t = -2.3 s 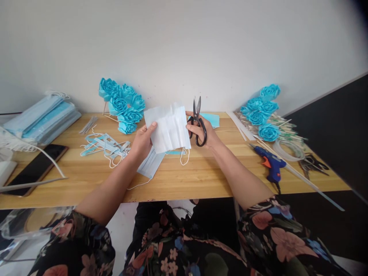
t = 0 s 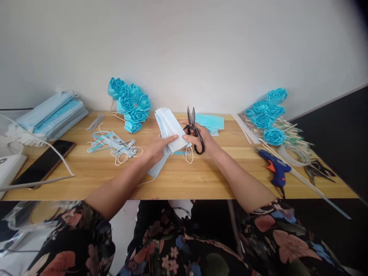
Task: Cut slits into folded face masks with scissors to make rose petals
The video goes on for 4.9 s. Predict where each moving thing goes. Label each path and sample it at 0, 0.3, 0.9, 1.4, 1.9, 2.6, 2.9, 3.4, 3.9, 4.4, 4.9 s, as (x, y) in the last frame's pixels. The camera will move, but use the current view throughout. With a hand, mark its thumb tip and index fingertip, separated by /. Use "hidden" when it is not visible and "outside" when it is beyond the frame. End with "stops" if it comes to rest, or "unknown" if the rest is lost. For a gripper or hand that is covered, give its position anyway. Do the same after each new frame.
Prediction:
white pleated face mask: (171, 130) (161, 126) (154, 122) (150, 119) (154, 123) stops
large black-handled scissors: (193, 130) (190, 132) (196, 127) (184, 144) (183, 141) stops
left hand: (179, 136)/(177, 133) (170, 128)/(168, 126) (160, 121)/(157, 120) (155, 117)/(153, 118) (163, 122)/(161, 122) (163, 122)/(161, 123) (163, 122)/(161, 122) (163, 122)/(161, 122) (162, 122)/(161, 122) (162, 122)/(159, 122) (164, 122)/(163, 123)
right hand: (181, 139)/(179, 126) (178, 141)/(178, 127) (186, 128)/(183, 123) (173, 145)/(171, 145) (176, 141)/(173, 147) (176, 140)/(175, 148) (175, 140)/(179, 149) (175, 139)/(184, 151) (174, 138)/(183, 151) (173, 140)/(176, 141) (175, 140)/(178, 143)

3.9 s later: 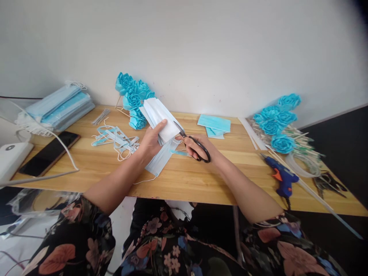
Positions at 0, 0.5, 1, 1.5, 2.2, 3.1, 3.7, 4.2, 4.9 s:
left hand: (168, 119)/(166, 119) (167, 120)/(164, 119) (170, 120)/(168, 121) (171, 122)/(168, 121) (172, 123)/(170, 123) (172, 122)/(169, 122) (175, 124)/(173, 124) stops
right hand: (179, 136)/(187, 151) (178, 138)/(181, 140) (180, 138)/(182, 142) (180, 139)/(185, 122) (181, 137)/(183, 122) (179, 139)/(183, 123) (182, 138)/(181, 122) stops

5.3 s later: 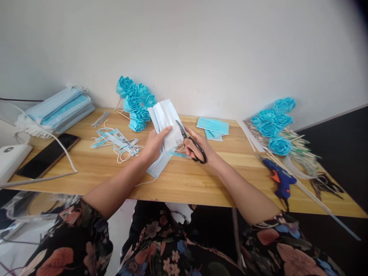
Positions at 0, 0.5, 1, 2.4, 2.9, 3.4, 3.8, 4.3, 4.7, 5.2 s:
white pleated face mask: (166, 124) (165, 125) (168, 129) (170, 131) (169, 131) (168, 133) (170, 137) stops

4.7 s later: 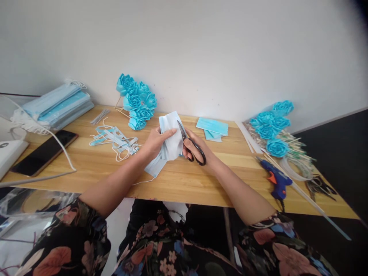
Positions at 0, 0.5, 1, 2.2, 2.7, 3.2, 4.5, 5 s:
left hand: (178, 129)/(175, 132) (177, 128)/(176, 132) (177, 127)/(174, 131) (172, 123)/(170, 126) (177, 129)/(173, 132) (176, 127)/(175, 131) (175, 126)/(170, 129) (178, 128)/(176, 133)

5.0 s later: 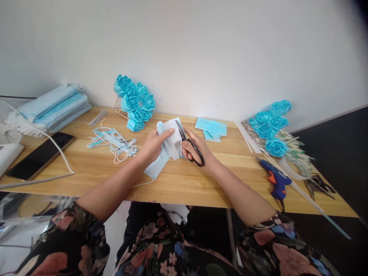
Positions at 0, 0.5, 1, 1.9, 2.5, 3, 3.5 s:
right hand: (179, 141)/(177, 128) (180, 140)/(178, 128) (178, 141)/(177, 129) (180, 141)/(176, 130) (180, 140)/(176, 131) (179, 140)/(177, 129) (180, 140)/(179, 144)

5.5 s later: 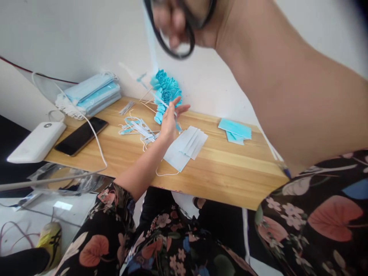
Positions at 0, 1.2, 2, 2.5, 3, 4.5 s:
white pleated face mask: (192, 142) (199, 140) (219, 151) (219, 151) (213, 153) (221, 131)
large black-handled scissors: (173, 15) (204, 156) (266, 169) (267, 161) (275, 160) (275, 160)
left hand: (172, 100)/(180, 98) (161, 134)/(153, 135) (196, 179)/(200, 168) unknown
right hand: outside/(165, 52) (197, 156)/(189, 151) (248, 168)/(244, 154) (251, 149)/(250, 145) (219, 138)/(219, 139) (242, 120)/(236, 134)

